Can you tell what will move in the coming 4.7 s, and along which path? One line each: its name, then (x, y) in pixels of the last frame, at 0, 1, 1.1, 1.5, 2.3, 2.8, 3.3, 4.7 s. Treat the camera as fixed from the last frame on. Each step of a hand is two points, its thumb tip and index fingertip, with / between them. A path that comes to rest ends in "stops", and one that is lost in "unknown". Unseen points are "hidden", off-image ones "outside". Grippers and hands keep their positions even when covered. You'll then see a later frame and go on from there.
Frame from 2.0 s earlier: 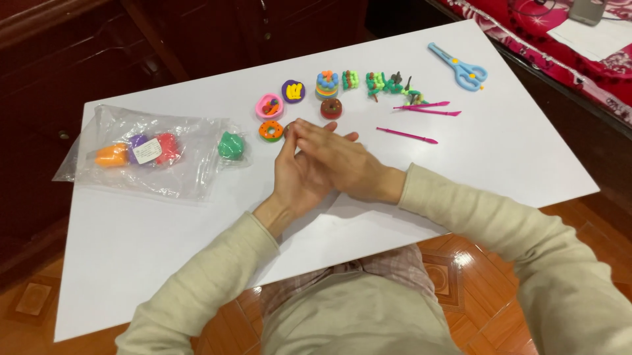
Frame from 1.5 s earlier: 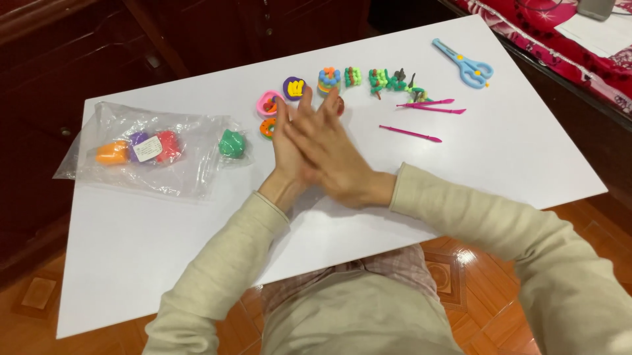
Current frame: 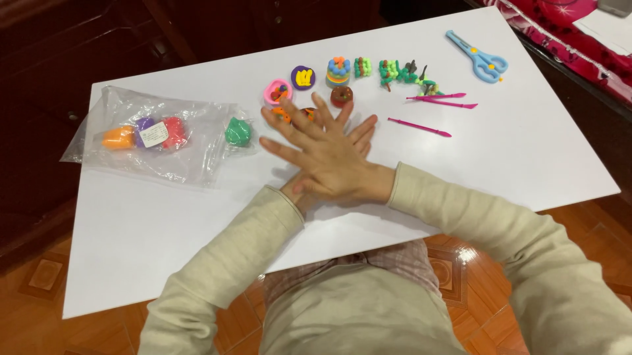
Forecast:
brown oval clay pastry with colorful toppings: (308, 116) (308, 116) (308, 116) (308, 116) (308, 116) (305, 116) (303, 116) (277, 100)
orange and green clay donut: (280, 115) (280, 115) (280, 115) (280, 115) (280, 115) (280, 115) (279, 113) (251, 104)
pink clay bowl: (278, 93) (278, 93) (278, 93) (278, 93) (278, 93) (278, 93) (277, 88) (258, 78)
left hand: (301, 111)/(331, 88) (310, 116)/(324, 87) (314, 107)/(338, 86) (312, 103)/(344, 87) (301, 102)/(333, 82) (279, 78)/(298, 77) (281, 121)/(278, 105) (316, 117)/(318, 114)
right hand: (290, 190)/(260, 135) (300, 157)/(269, 113) (308, 132)/(288, 92) (307, 150)/(280, 98) (297, 198)/(262, 154) (314, 120)/(297, 106) (304, 131)/(316, 107) (335, 83)/(336, 38)

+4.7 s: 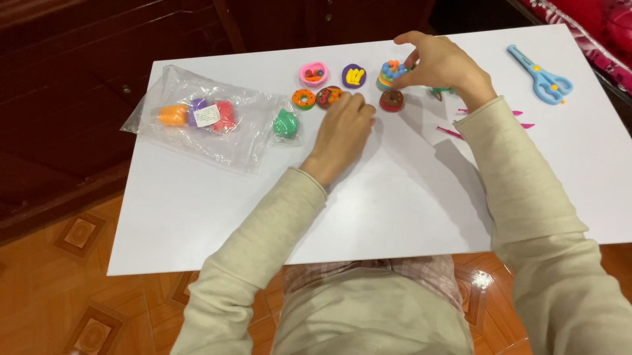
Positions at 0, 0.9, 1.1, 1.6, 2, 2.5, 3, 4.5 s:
brown and red clay donut: (392, 101) (391, 100) (386, 100) (360, 84) stops
left hand: (366, 119)/(369, 115) (387, 139)/(390, 136) (383, 141)/(388, 138) (379, 141)/(387, 136) (371, 137)/(386, 121) (355, 97)/(400, 99) (332, 81)/(371, 67) (335, 103)/(355, 83)
right hand: (393, 87)/(398, 42) (389, 110)/(406, 85) (382, 109)/(387, 91) (362, 91)/(358, 80) (362, 71)/(360, 62) (363, 118)/(350, 77) (354, 145)/(341, 97) (345, 183)/(314, 134)

